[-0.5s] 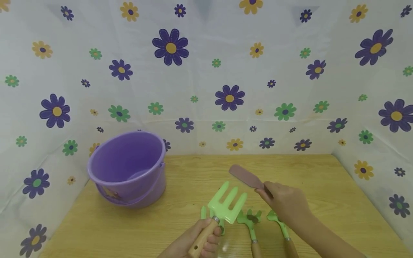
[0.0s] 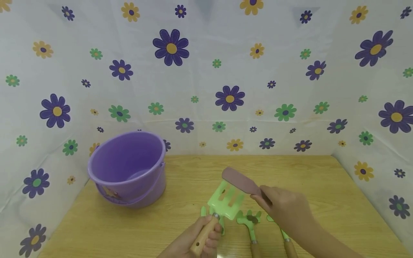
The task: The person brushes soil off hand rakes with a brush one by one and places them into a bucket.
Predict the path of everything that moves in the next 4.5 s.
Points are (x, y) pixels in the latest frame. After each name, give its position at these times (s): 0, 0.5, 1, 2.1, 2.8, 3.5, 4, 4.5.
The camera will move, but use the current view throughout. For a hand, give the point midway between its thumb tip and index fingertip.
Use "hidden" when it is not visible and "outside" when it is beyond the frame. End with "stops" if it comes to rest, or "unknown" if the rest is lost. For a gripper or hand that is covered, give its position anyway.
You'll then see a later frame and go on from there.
mauve cleaning brush: (253, 188) (240, 210) (242, 207) (254, 190) (269, 183) (268, 189) (270, 191) (269, 195)
green three-pronged hand rake with wooden handle: (216, 216) (218, 215) (218, 217) (213, 223) (180, 208) (140, 173) (119, 163) hidden
left hand: (210, 217) (211, 217) (212, 218) (206, 224) (176, 213) (132, 179) (112, 169) (126, 176)
right hand: (249, 193) (235, 210) (236, 209) (248, 194) (262, 187) (261, 190) (263, 193) (263, 196)

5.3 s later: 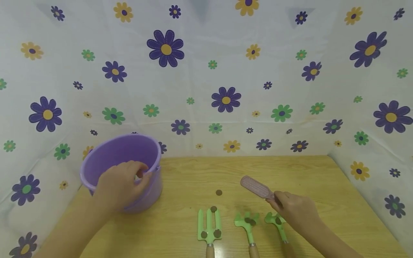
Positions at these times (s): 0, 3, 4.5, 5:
mauve cleaning brush: (268, 194) (266, 199) (231, 208) (232, 205)
green three-pronged hand rake with wooden handle: (210, 243) (183, 233) (207, 207) (206, 208)
left hand: (145, 170) (176, 237) (198, 208) (197, 211)
right hand: (262, 197) (259, 201) (226, 210) (227, 205)

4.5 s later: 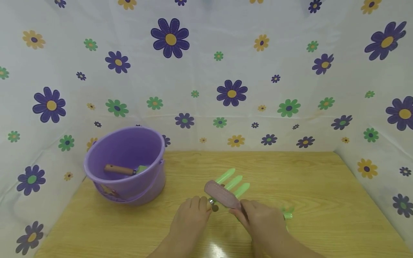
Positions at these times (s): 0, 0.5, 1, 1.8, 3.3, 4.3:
mauve cleaning brush: (235, 204) (236, 200) (240, 196) (252, 185) (237, 200) (246, 193)
green three-pronged hand rake with wooden handle: (211, 201) (210, 203) (208, 205) (206, 209) (212, 203) (211, 205)
left hand: (201, 202) (200, 204) (198, 205) (196, 210) (202, 204) (202, 205)
right hand: (230, 205) (231, 200) (234, 196) (247, 188) (232, 203) (241, 196)

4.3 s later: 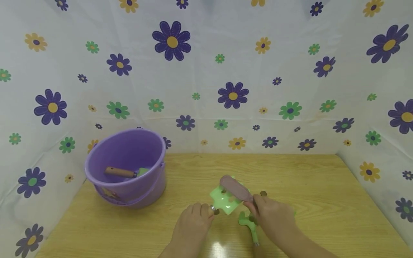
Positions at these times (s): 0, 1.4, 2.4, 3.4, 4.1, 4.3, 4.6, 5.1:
mauve cleaning brush: (248, 196) (261, 189) (239, 205) (247, 201) (257, 194) (259, 193) stops
right hand: (242, 199) (253, 191) (235, 210) (241, 203) (250, 195) (252, 195) stops

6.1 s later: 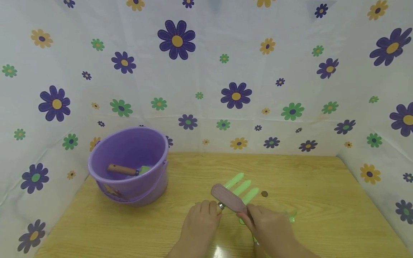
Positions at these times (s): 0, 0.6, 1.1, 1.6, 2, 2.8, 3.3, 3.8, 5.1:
mauve cleaning brush: (241, 207) (242, 205) (249, 201) (259, 193) (269, 187) (252, 200) (245, 209) (247, 207) (259, 191)
green three-pronged hand rake with wooden handle: (221, 206) (219, 206) (218, 210) (215, 213) (214, 214) (219, 212) (218, 212) (221, 217) (221, 222)
left hand: (210, 206) (209, 205) (208, 208) (205, 210) (207, 211) (214, 213) (213, 212) (215, 215) (215, 222)
right hand: (236, 210) (238, 208) (246, 206) (254, 194) (263, 193) (247, 201) (240, 210) (244, 210) (254, 195)

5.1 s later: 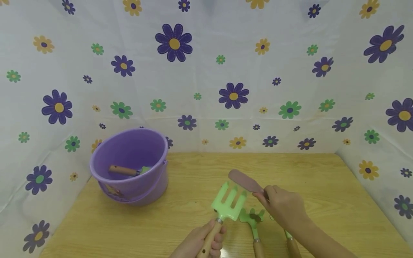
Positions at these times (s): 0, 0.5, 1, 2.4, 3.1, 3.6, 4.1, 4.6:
mauve cleaning brush: (257, 188) (253, 195) (242, 209) (250, 195) (256, 189) (260, 183) (252, 197) (246, 204)
green three-pronged hand rake with wooden handle: (220, 220) (220, 211) (221, 212) (223, 213) (223, 217) (218, 212) (220, 210) (225, 211)
left hand: (214, 219) (214, 210) (216, 210) (217, 212) (216, 215) (212, 211) (215, 208) (218, 209)
right hand: (253, 192) (249, 198) (239, 210) (248, 199) (253, 192) (256, 187) (248, 198) (242, 206)

